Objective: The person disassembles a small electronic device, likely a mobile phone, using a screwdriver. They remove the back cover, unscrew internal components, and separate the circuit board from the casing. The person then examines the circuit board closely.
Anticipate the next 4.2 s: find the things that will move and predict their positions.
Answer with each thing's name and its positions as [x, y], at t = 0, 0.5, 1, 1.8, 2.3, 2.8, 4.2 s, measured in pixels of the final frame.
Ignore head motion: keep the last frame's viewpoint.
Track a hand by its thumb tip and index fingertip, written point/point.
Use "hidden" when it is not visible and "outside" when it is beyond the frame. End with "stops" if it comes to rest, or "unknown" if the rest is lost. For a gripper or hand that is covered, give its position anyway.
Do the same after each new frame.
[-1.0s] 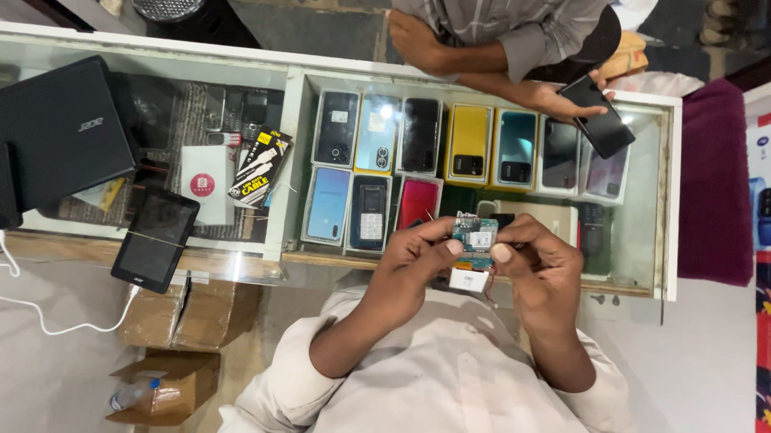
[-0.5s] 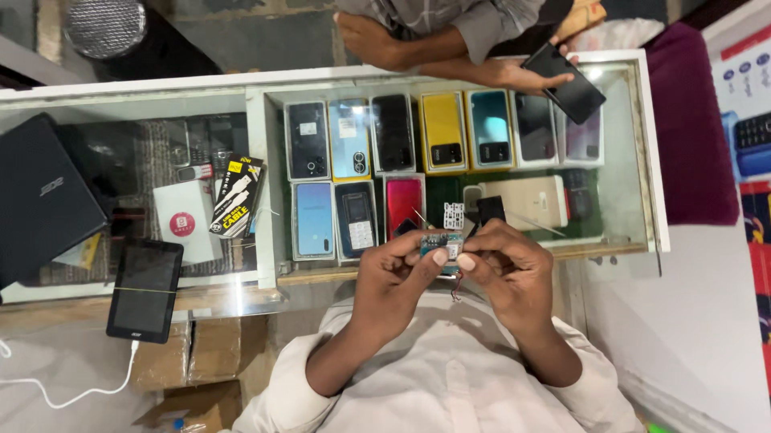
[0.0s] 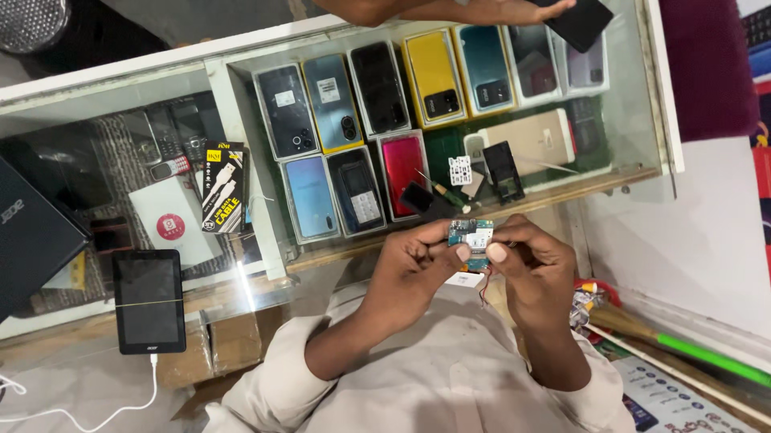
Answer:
small green phone circuit board: [471, 244] [538, 382] outside outside outside outside outside
left hand: [468, 253]/[481, 237] [539, 397]/[552, 374] outside outside outside outside outside
right hand: [493, 250]/[491, 243] [559, 389]/[560, 379] outside outside outside outside outside

